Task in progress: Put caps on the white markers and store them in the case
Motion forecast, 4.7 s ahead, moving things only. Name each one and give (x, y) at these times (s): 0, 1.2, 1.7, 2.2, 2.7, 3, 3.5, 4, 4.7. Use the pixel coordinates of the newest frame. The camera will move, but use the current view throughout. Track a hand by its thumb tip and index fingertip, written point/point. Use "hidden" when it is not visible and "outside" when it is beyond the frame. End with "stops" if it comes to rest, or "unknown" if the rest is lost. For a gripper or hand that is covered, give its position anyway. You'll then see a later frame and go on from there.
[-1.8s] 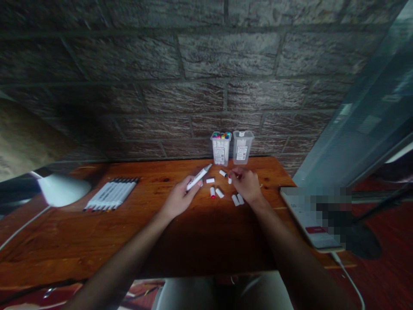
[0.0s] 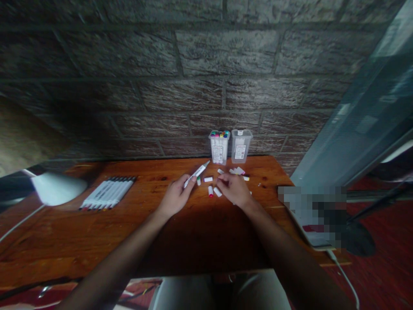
uncapped white marker: (197, 174) (200, 176) (201, 177) (201, 177) (201, 177) (202, 178) (203, 183) (195, 169) (199, 174)
left hand: (196, 180)/(196, 185) (199, 183)/(199, 187) (199, 184)/(200, 187) (199, 184)/(200, 186) (200, 184)/(200, 186) (200, 186)/(200, 187) (202, 189)/(203, 189) (194, 180)/(195, 184) (195, 183)/(198, 188)
right hand: (218, 180)/(215, 184) (216, 181)/(215, 187) (215, 181)/(214, 187) (215, 181)/(214, 186) (214, 177)/(213, 176) (212, 180)/(212, 173) (209, 184)/(207, 179) (219, 171)/(217, 174) (214, 180)/(212, 185)

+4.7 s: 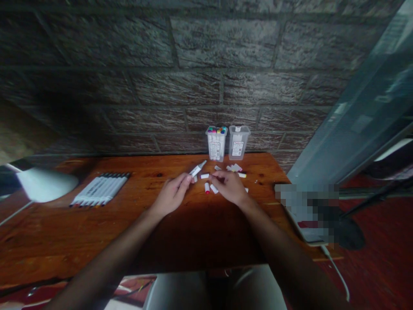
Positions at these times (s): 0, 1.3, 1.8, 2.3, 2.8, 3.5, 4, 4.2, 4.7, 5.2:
uncapped white marker: (196, 171) (198, 175) (199, 175) (199, 177) (198, 178) (194, 177) (197, 177) (196, 180) (199, 182) (201, 186)
left hand: (191, 179)/(194, 184) (191, 182)/(197, 186) (193, 182)/(197, 186) (194, 183)/(198, 187) (196, 186)/(198, 187) (197, 185)/(196, 184) (193, 189)/(196, 185) (196, 188)/(196, 188) (196, 190)/(198, 188) (197, 191)/(203, 189)
right hand: (211, 177)/(209, 181) (206, 188)/(205, 191) (211, 186)/(208, 186) (212, 186)/(209, 186) (210, 184)/(209, 187) (210, 182)/(208, 186) (210, 181)/(208, 185) (210, 182)/(208, 186) (210, 182)/(209, 186) (208, 187)/(211, 194)

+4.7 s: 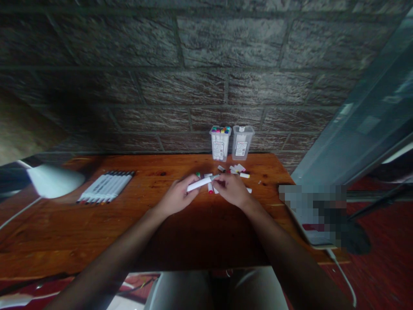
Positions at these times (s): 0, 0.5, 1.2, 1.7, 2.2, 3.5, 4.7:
uncapped white marker: (202, 182) (205, 185) (207, 193) (206, 191) (201, 181) (188, 175) (193, 172)
left hand: (199, 189)/(201, 187) (200, 191)/(206, 189) (201, 197)/(205, 199) (202, 196)/(208, 195) (204, 188)/(208, 188) (189, 178)/(186, 184) (199, 186)/(199, 188)
right hand: (213, 182)/(212, 186) (211, 186)/(214, 194) (213, 191)/(208, 191) (214, 188)/(207, 187) (206, 185)/(206, 181) (214, 180)/(212, 182) (215, 188)/(214, 185)

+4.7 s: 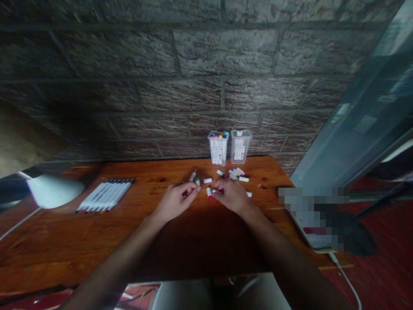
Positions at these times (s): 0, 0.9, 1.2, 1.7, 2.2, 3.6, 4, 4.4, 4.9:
white marker cap: (215, 191) (208, 186) (208, 185) (207, 184) (207, 184) (204, 185) stops
left hand: (199, 191)/(198, 193) (199, 193)/(201, 191) (200, 193)/(202, 190) (200, 194)/(203, 190) (200, 194)/(204, 190) (198, 189)/(200, 185) (197, 188)/(198, 184) (194, 183)/(193, 192) (197, 186)/(199, 184)
right hand: (215, 192)/(214, 189) (207, 188)/(203, 184) (206, 188)/(203, 183) (207, 188)/(203, 183) (206, 187)/(203, 183) (204, 190)/(200, 186) (205, 188)/(201, 183) stops

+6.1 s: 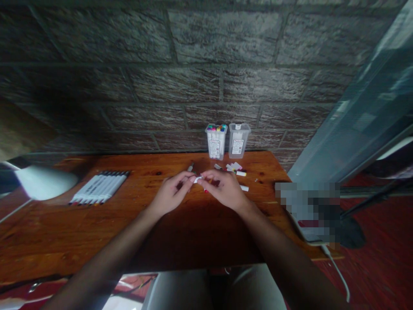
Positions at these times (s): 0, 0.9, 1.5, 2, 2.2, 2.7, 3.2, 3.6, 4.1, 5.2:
left hand: (194, 182)/(196, 180) (196, 183)/(192, 191) (195, 181)/(192, 191) (194, 181)/(191, 190) (195, 181)/(192, 189) (194, 182)/(196, 180) (194, 182)/(197, 179) (194, 179)/(196, 176) stops

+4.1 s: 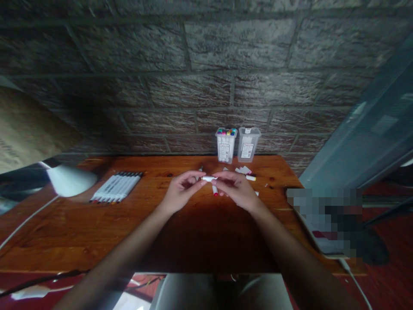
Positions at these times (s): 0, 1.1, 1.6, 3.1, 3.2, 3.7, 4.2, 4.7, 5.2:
white marker cap: (208, 178) (209, 177) (212, 178) (220, 172) (222, 170) (218, 174) (210, 177) stops
left hand: (207, 182)/(206, 175) (205, 181)/(205, 176) (208, 186)/(209, 181) (199, 173)/(198, 169) (200, 173)/(200, 169) (206, 182)/(206, 174) (208, 185)/(210, 180) stops
right hand: (213, 182)/(212, 177) (214, 182)/(212, 176) (213, 184)/(212, 176) (217, 175)/(221, 173) (219, 174)/(223, 172) (218, 174)/(219, 173) (213, 179)/(212, 175) (213, 180)/(210, 177) (214, 178)/(212, 179)

